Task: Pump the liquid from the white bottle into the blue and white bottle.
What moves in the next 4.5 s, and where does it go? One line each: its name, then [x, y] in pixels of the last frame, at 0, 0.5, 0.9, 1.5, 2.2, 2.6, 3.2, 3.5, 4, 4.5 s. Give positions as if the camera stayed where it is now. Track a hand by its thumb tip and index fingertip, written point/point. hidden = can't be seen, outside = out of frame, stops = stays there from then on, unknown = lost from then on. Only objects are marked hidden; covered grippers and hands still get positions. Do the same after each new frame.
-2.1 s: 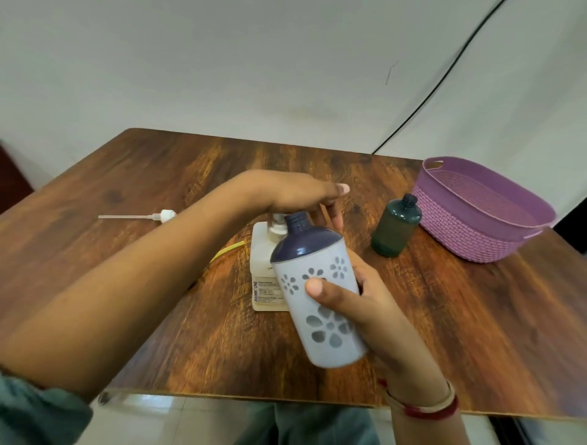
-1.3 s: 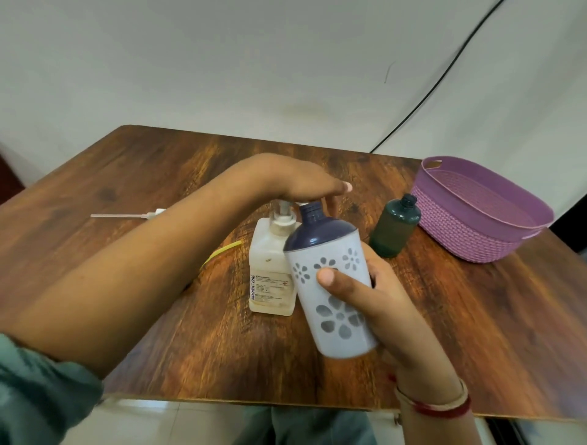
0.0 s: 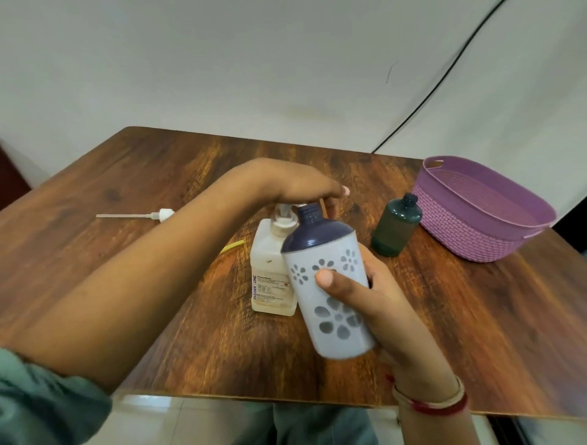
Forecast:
left hand: [349, 190]/[332, 222] [344, 188]/[331, 222] [344, 189]/[333, 223] [359, 186]/[331, 214] [356, 189]/[332, 220] [358, 195]/[334, 225] [358, 185]/[333, 207] [348, 189]/[329, 214] [360, 187]/[336, 210] [353, 185]/[333, 214]

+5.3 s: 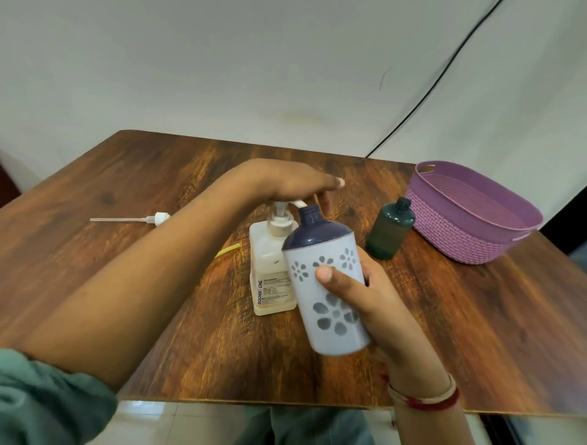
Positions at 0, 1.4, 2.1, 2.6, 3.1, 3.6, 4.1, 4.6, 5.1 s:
left hand: [346, 179]/[328, 214] [347, 181]/[327, 222] [338, 191]/[329, 222] [341, 182]/[324, 219] [345, 173]/[325, 216] [347, 174]/[333, 212] [351, 184]/[329, 226] [342, 185]/[323, 223] [346, 170]/[322, 202]

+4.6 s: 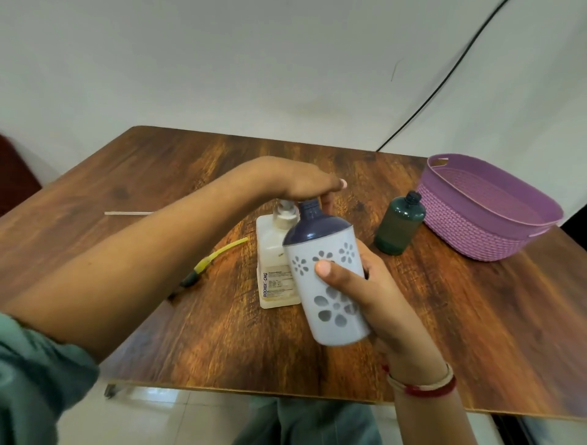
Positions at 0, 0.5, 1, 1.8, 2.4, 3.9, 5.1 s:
left hand: [348, 178]/[329, 216] [352, 163]/[328, 195] [355, 174]/[334, 205] [363, 168]/[340, 193] [339, 175]/[334, 205] [350, 181]/[336, 197] [343, 170]/[329, 189]
right hand: [315, 269]/[310, 244] [321, 271]/[312, 242] [322, 267]/[312, 241] [326, 263]/[315, 239] [320, 272]/[310, 245] [322, 273]/[313, 245] [317, 272]/[307, 245]

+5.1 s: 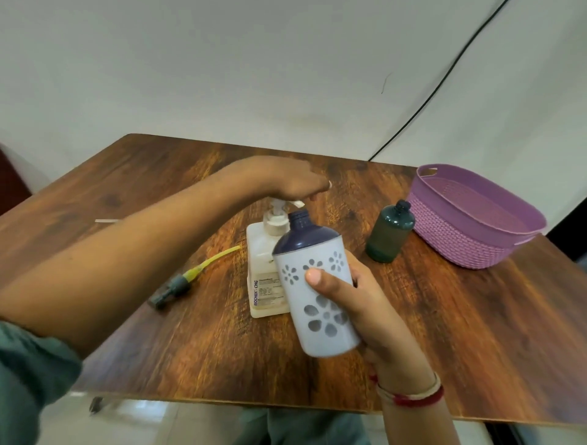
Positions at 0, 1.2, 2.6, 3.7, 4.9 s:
left hand: [334, 179]/[320, 198] [324, 202]/[311, 219] [336, 195]/[316, 220] [331, 184]/[315, 205] [340, 183]/[321, 197]

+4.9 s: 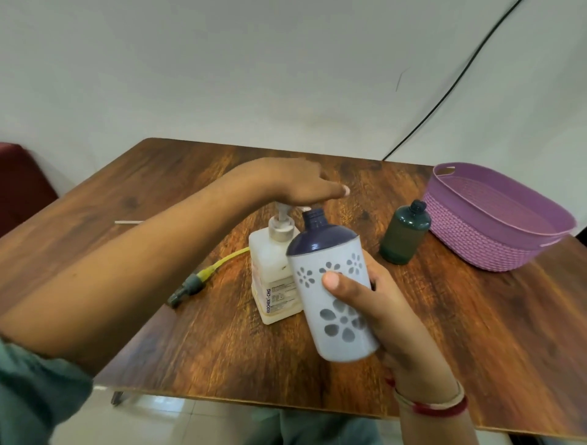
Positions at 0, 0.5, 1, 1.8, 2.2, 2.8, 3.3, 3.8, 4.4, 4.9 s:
blue and white flower-patterned bottle: [332, 288] [338, 284] [328, 292] [319, 291] [321, 291] [328, 287] [329, 288] [323, 286] stops
left hand: [352, 185]/[332, 199] [347, 178]/[332, 200] [344, 190]/[329, 217] [332, 194]/[329, 219] [330, 195]/[328, 220] [342, 189]/[332, 208] [337, 196]/[331, 220] [334, 196]/[326, 221] [343, 186]/[331, 207] [336, 187]/[330, 215]
right hand: [322, 286]/[313, 256] [330, 279]/[320, 250] [316, 290]/[308, 258] [308, 290]/[303, 261] [311, 290]/[304, 260] [321, 285]/[310, 256] [320, 286]/[309, 255] [312, 282]/[304, 254] [314, 280]/[307, 252] [314, 287]/[306, 257]

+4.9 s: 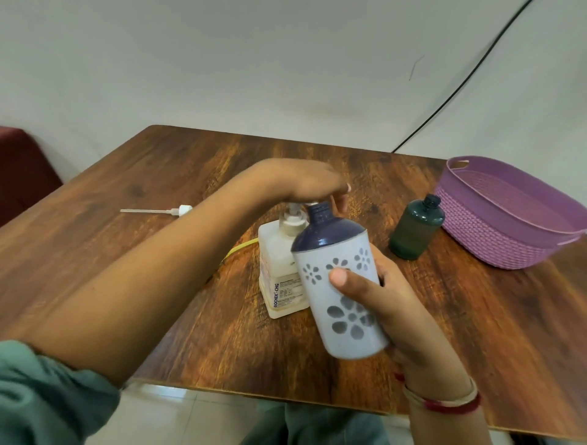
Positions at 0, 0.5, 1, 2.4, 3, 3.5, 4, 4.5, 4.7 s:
left hand: [351, 179]/[342, 208] [345, 189]/[339, 213] [352, 186]/[341, 212] [356, 177]/[348, 204] [353, 178]/[347, 197] [358, 168]/[346, 196] [363, 172]/[348, 191] [356, 178]/[347, 204] [353, 178]/[341, 203]

